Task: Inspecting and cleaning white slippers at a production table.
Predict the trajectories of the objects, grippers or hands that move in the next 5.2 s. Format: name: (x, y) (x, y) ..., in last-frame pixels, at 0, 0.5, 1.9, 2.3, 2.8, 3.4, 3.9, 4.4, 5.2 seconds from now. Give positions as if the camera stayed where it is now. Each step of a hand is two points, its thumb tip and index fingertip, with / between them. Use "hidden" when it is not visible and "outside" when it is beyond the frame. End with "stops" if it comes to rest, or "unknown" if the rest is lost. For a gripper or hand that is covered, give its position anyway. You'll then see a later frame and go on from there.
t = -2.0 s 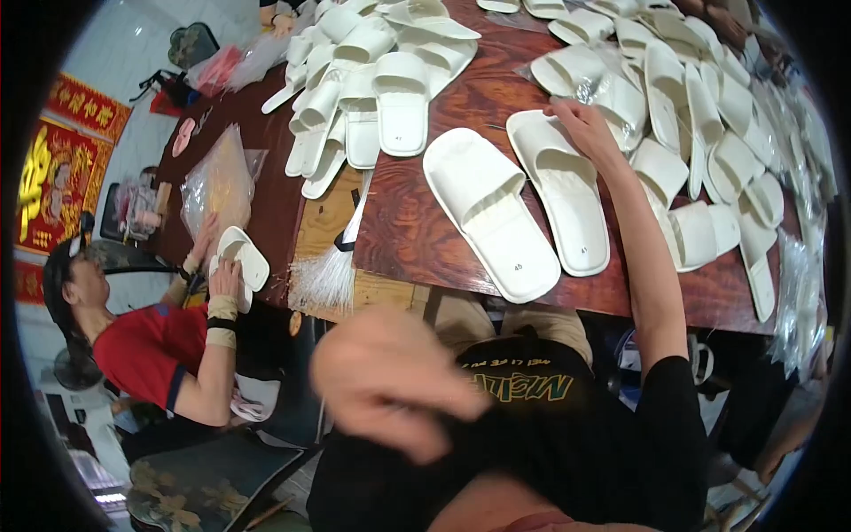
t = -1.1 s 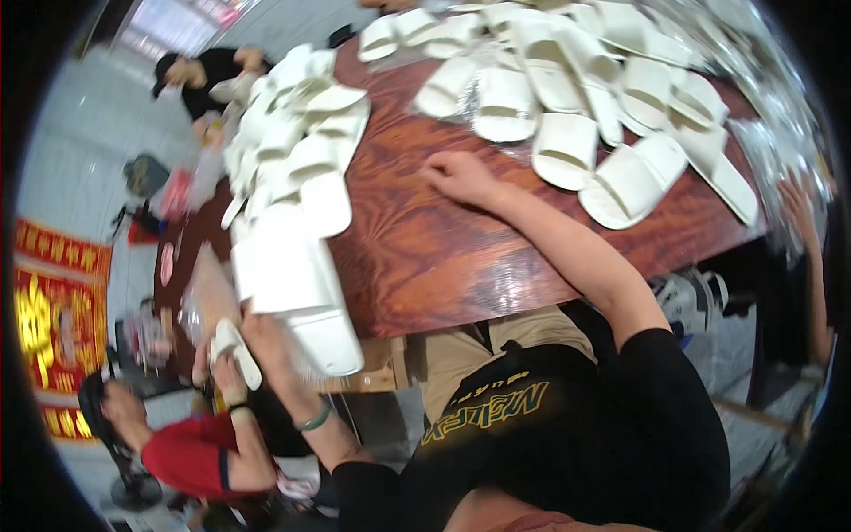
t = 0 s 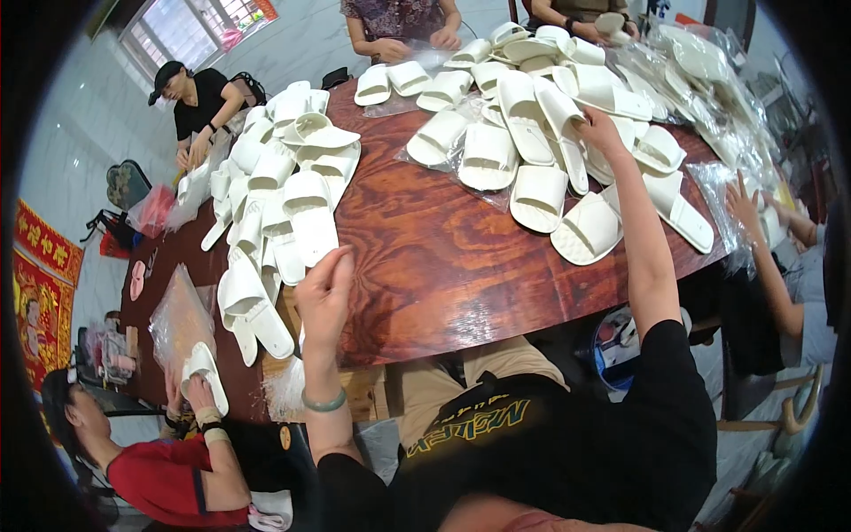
white slipper: (525, 117) (540, 173) (404, 295) (398, 301) stops
white slipper: (562, 129) (538, 88) (450, 264) stops
thin clear plastic tie: hidden hidden hidden hidden hidden (452, 342) (436, 302) (444, 315) (386, 273)
left hand: (347, 261)/(345, 250) (464, 221)/(449, 212) (386, 297)/(350, 270) (362, 339)/(376, 324) (409, 328)/(451, 322) (391, 300)/(418, 288) (364, 229)/(368, 242) (372, 234)/(375, 242) (333, 231)/(341, 249)
right hand: (582, 124)/(578, 104) (550, 61)/(540, 55) (471, 248)/(454, 222) unknown

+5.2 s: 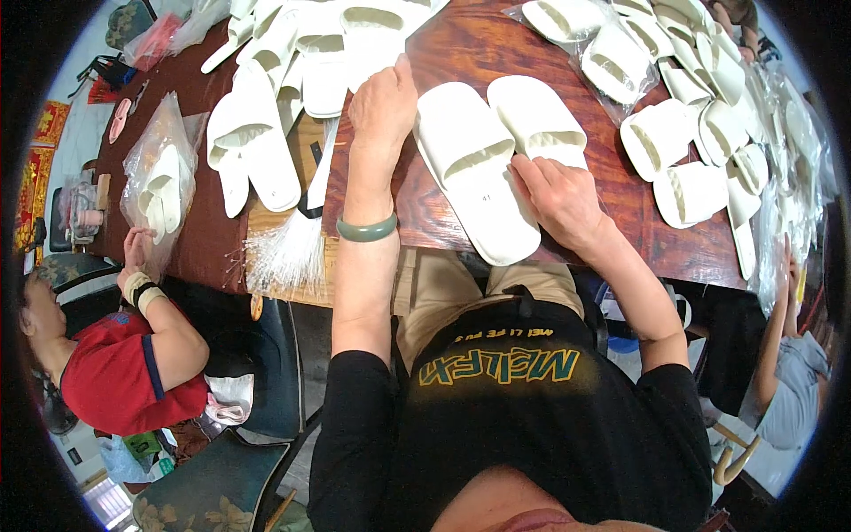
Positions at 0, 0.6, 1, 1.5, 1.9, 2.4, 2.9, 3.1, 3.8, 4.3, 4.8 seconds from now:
white slipper: (540, 144) (540, 144) (540, 144) (540, 144) (549, 153) (550, 161) stops
thin clear plastic tie: (465, 133) (479, 125) (452, 80) (522, 160) (511, 69) (511, 51) (513, 41) (515, 48) (516, 57) stops
left hand: (408, 59)/(402, 86) (448, 86)/(444, 82) (447, 71)/(443, 68) (522, 72)/(522, 81) (508, 70)/(513, 78) (510, 47)/(517, 51) (494, 40)/(502, 44) (499, 42)/(505, 48) (508, 53)/(513, 57) stops
right hand: (521, 177)/(524, 170) (542, 192)/(539, 175) (610, 237)/(606, 208) (554, 236)/(550, 214) (559, 165)/(554, 150) (558, 110)/(564, 88) (531, 59)/(524, 55) (530, 60)/(524, 57) (526, 62)/(521, 58) (526, 63)/(520, 61) (525, 66)/(518, 66)

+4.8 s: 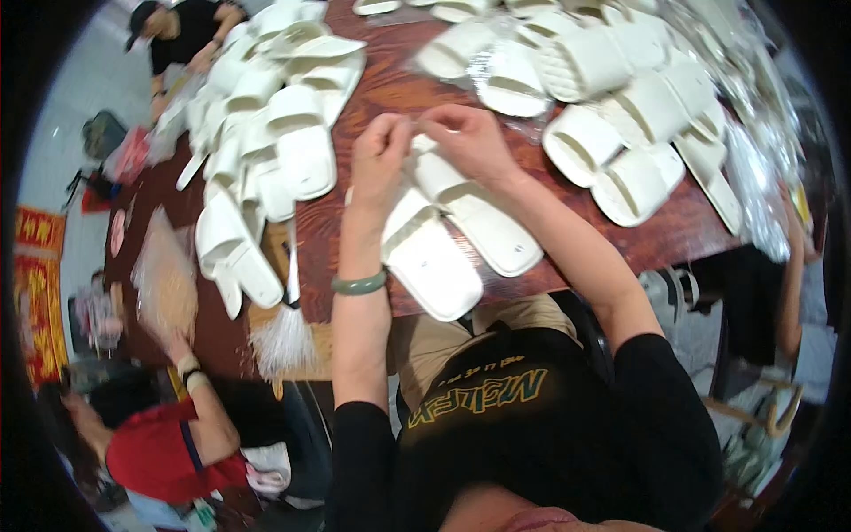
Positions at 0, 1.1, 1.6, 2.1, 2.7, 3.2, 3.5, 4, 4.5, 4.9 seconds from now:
white slipper: (427, 253) (427, 253) (427, 253) (427, 253) (427, 253) (399, 211) (261, 207) (198, 194) (208, 214) (212, 226)
white slipper: (476, 209) (476, 209) (476, 209) (476, 209) (476, 209) (468, 202) (328, 214) (249, 175) (257, 189) (257, 189)
left hand: (406, 121)/(415, 126) (422, 112)/(421, 119) (427, 112)/(427, 119) (388, 100)/(385, 107) (398, 504)/(415, 482) (435, 189)/(419, 204) (280, 230)/(276, 214) (229, 193)/(223, 202) (227, 238)/(219, 228) (265, 251)/(263, 241)
right hand: (426, 126)/(423, 126) (447, 103)/(444, 105) (446, 104)/(443, 105) (446, 110)/(445, 108) (446, 100)/(437, 97) (473, 108)/(464, 111) (449, 134)/(448, 140) (417, 177)/(420, 173) (639, 79)/(658, 59) (634, 99)/(613, 79)

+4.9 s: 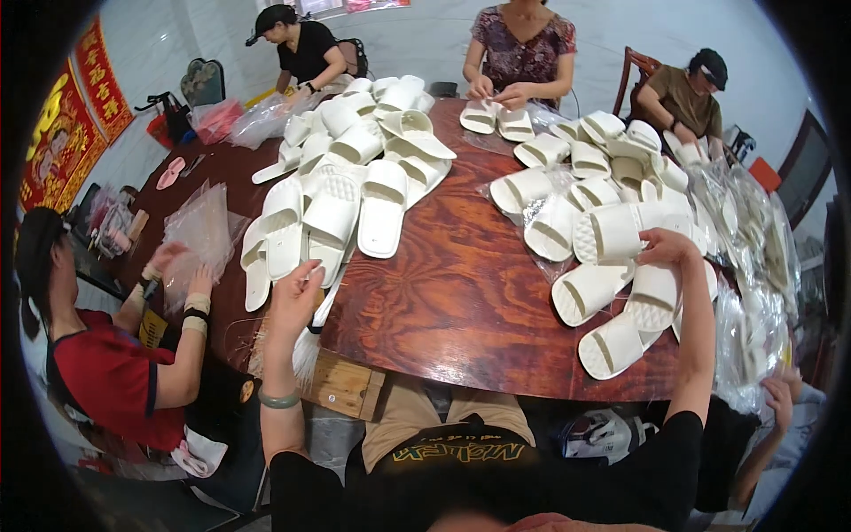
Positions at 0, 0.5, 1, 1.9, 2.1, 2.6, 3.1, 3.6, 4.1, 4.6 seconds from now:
white slipper: (628, 231) (631, 228) (451, 312) (447, 311) (447, 311) (447, 311) (447, 311) (459, 316) (473, 308) (449, 314)
white slipper: (657, 286) (659, 293) (502, 286) (498, 294) stops
thin clear plastic tie: hidden hidden hidden (463, 373) (480, 373) (473, 302) (446, 251) hidden hidden hidden
left hand: (321, 274)/(320, 266) (372, 316)/(373, 306) (443, 341)/(420, 297) (436, 314)/(461, 317) (454, 317)/(477, 313) (429, 228)/(433, 234) (405, 233)/(399, 242) (463, 245)/(444, 241) (467, 220)/(461, 224) (435, 214)/(439, 219)
right hand: (643, 264)/(632, 245) (664, 247)/(660, 240) (483, 304)/(502, 279) (490, 385)/(475, 389) (512, 374)/(498, 382) (528, 340)/(515, 350) (480, 299)/(481, 300) (479, 291)/(475, 278) (491, 280)/(493, 271) (491, 295)/(490, 290)

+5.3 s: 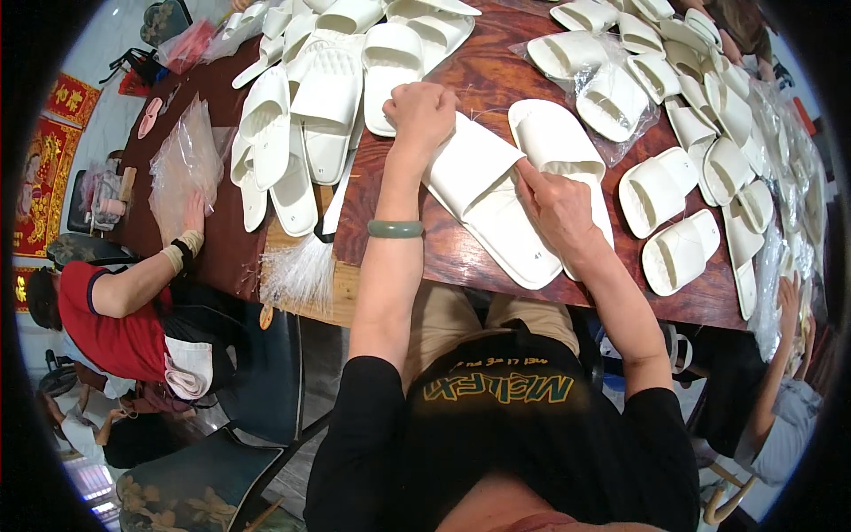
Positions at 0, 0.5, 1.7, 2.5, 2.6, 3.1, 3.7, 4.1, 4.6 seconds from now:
white slipper: (492, 199) (492, 197) (501, 226) stops
white slipper: (564, 170) (564, 170) (564, 170) (586, 203) (585, 205) (572, 204) (550, 180) stops
thin clear plastic tie: (472, 117) (469, 110) (547, 221) hidden hidden hidden hidden (500, 106) (508, 85)
left hand: (456, 93)/(451, 104) (454, 79)/(454, 83) (537, 129)/(534, 136) (564, 148)/(560, 152) (563, 148)/(558, 153) (547, 141)/(541, 145) (509, 98)/(512, 94) (494, 88)/(495, 90) (483, 80)/(492, 83)
right hand: (524, 180)/(527, 171) (523, 180)/(527, 174) (569, 282)/(561, 260) (569, 214)/(565, 212) (564, 214)/(558, 209) (556, 211)/(555, 204) (549, 137)/(554, 113) (506, 115)/(498, 107) (526, 93)/(520, 91)

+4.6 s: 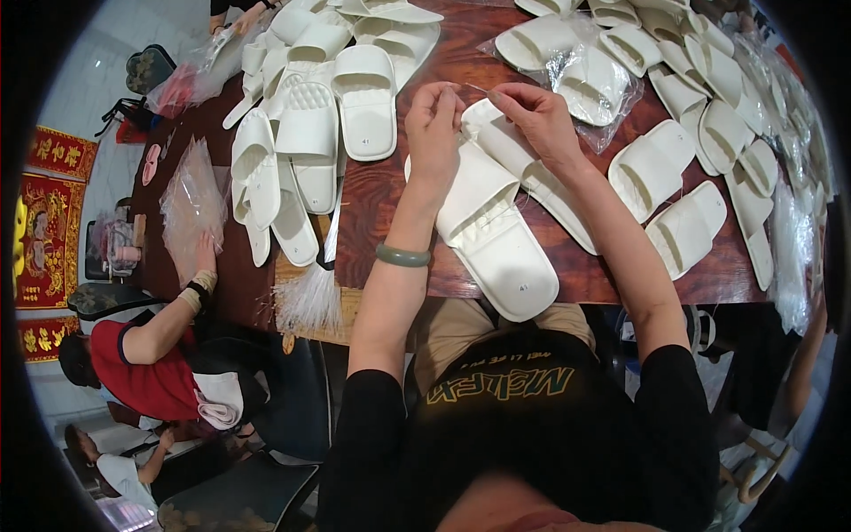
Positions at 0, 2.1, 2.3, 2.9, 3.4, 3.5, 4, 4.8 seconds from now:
thin clear plastic tie: (476, 89) (485, 102) (487, 101) stops
left hand: (449, 89)/(459, 89) (471, 104)/(480, 113) (473, 104)/(482, 114) (480, 105)/(481, 113) stops
right hand: (494, 94)/(490, 92) (494, 107)/(489, 107) (497, 106)/(494, 106) (493, 110)/(491, 108) (497, 112)/(494, 111) stops

